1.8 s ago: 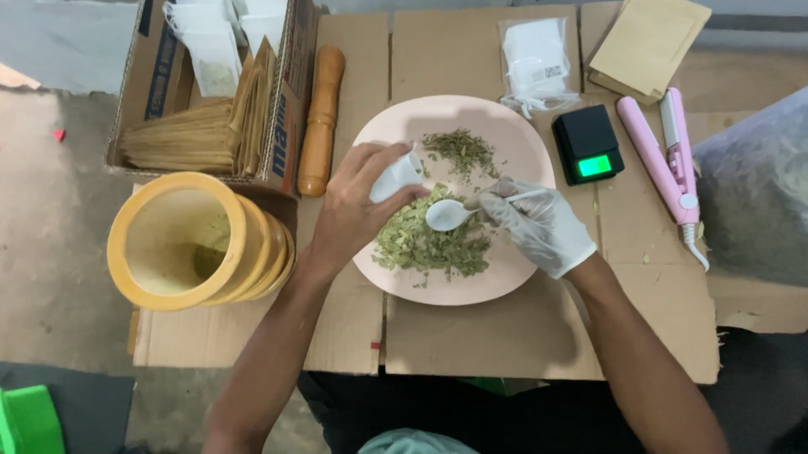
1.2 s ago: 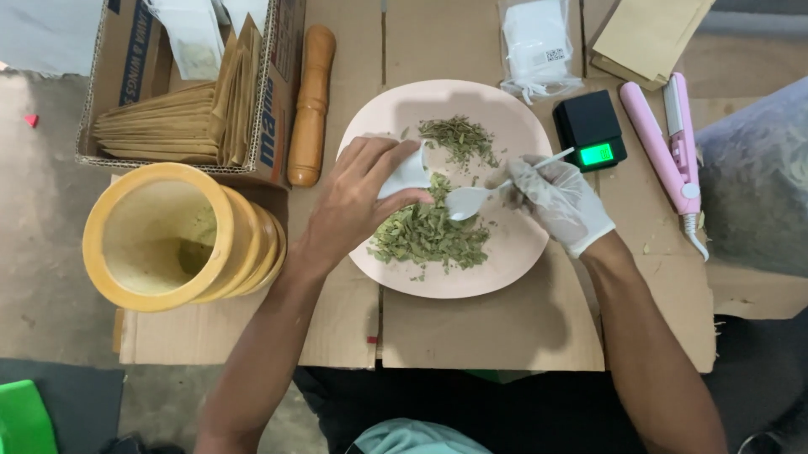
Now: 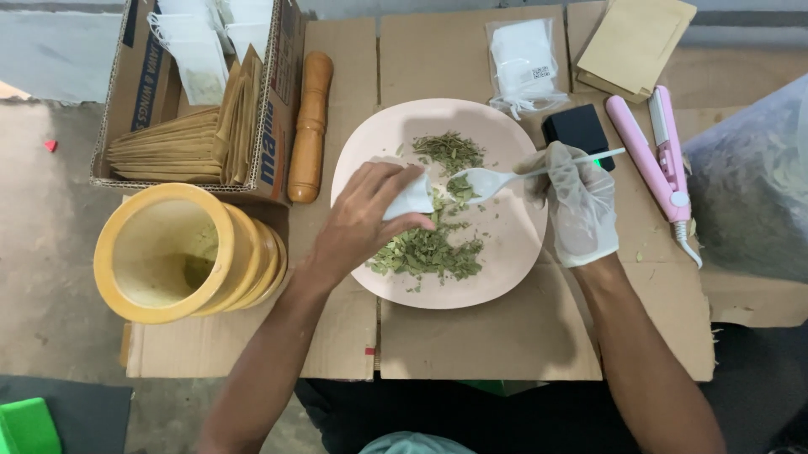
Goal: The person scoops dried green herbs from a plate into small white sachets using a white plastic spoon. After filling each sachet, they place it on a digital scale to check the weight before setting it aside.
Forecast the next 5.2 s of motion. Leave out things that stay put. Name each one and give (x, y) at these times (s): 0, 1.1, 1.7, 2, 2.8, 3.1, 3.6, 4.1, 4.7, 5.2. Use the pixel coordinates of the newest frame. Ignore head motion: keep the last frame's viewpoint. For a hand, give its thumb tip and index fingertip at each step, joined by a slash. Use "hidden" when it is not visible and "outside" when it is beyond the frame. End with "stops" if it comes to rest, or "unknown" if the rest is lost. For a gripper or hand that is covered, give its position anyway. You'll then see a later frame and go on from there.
small white sachet: (410, 195) (428, 207) (421, 200) (412, 193) (392, 178) (392, 180) (394, 183) (396, 183) (415, 194) (424, 196)
white plastic spoon: (518, 175) (476, 208) (491, 192) (507, 173) (474, 202) (478, 208) (473, 170) (480, 196) (517, 169) (484, 173)
left hand: (437, 223)/(426, 168) (449, 227)/(446, 176) (442, 217)/(437, 166) (434, 207)/(424, 165) (414, 193)/(399, 154) (415, 194)/(400, 156) (416, 195)/(403, 157) (419, 198)/(406, 158) (435, 211)/(428, 170) (445, 218)/(438, 167)
right hand: (555, 144)/(524, 162) (473, 195)/(464, 205) (492, 191)/(481, 178) (525, 165)/(525, 165) (476, 202)/(480, 198) (481, 205)/(484, 199) (469, 167)/(473, 163) (484, 180)/(482, 186) (541, 148)/(535, 151) (470, 171)/(474, 164)

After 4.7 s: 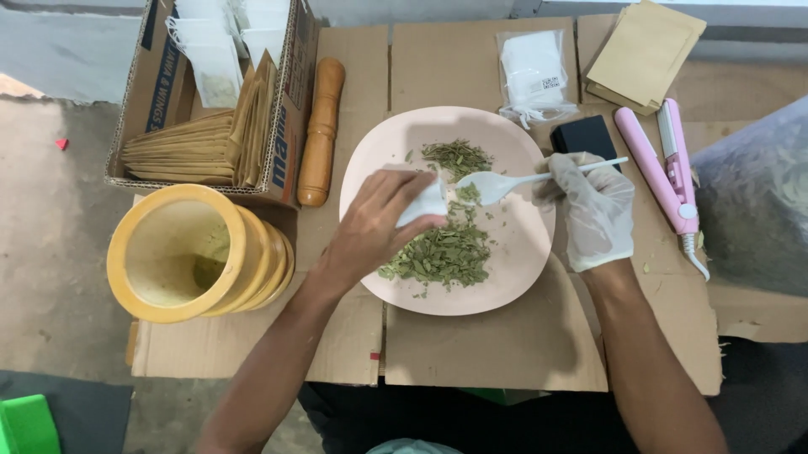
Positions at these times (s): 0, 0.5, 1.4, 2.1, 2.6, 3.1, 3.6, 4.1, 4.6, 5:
small white sachet: (424, 201) (434, 203) (402, 181) (405, 184) (406, 186) (407, 186) (421, 197) (442, 215) (436, 211) (424, 199)
white plastic spoon: (525, 178) (494, 182) (451, 218) (478, 199) (476, 187) (484, 194) (525, 169) (499, 190) (492, 204) (535, 174)
left hand: (444, 218)/(438, 177) (453, 225)/(447, 175) (424, 198)/(410, 154) (427, 200)/(412, 157) (429, 205)/(415, 158) (431, 206)/(417, 159) (440, 217)/(433, 170) (458, 237)/(456, 191) (458, 236)/(454, 184) (443, 218)/(436, 173)
right hand: (550, 158)/(544, 161) (480, 179)/(484, 173) (435, 210)/(439, 203) (480, 196)/(478, 187) (472, 169)/(470, 191) (489, 175)/(486, 185) (548, 146)/(533, 156) (498, 176)/(490, 185) (486, 194)/(479, 197) (558, 143)/(539, 162)

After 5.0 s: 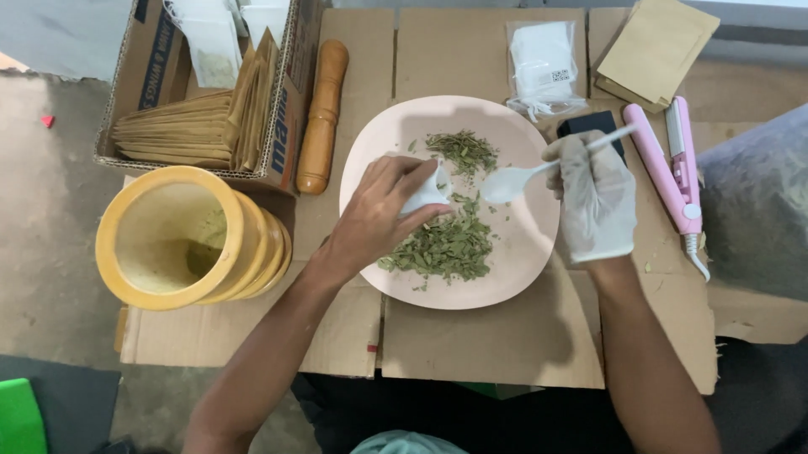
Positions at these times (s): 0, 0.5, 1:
white plastic spoon: (543, 168) (499, 194) (506, 185)
right hand: (568, 136)/(547, 156) (501, 169)/(494, 184) (516, 158)/(508, 175)

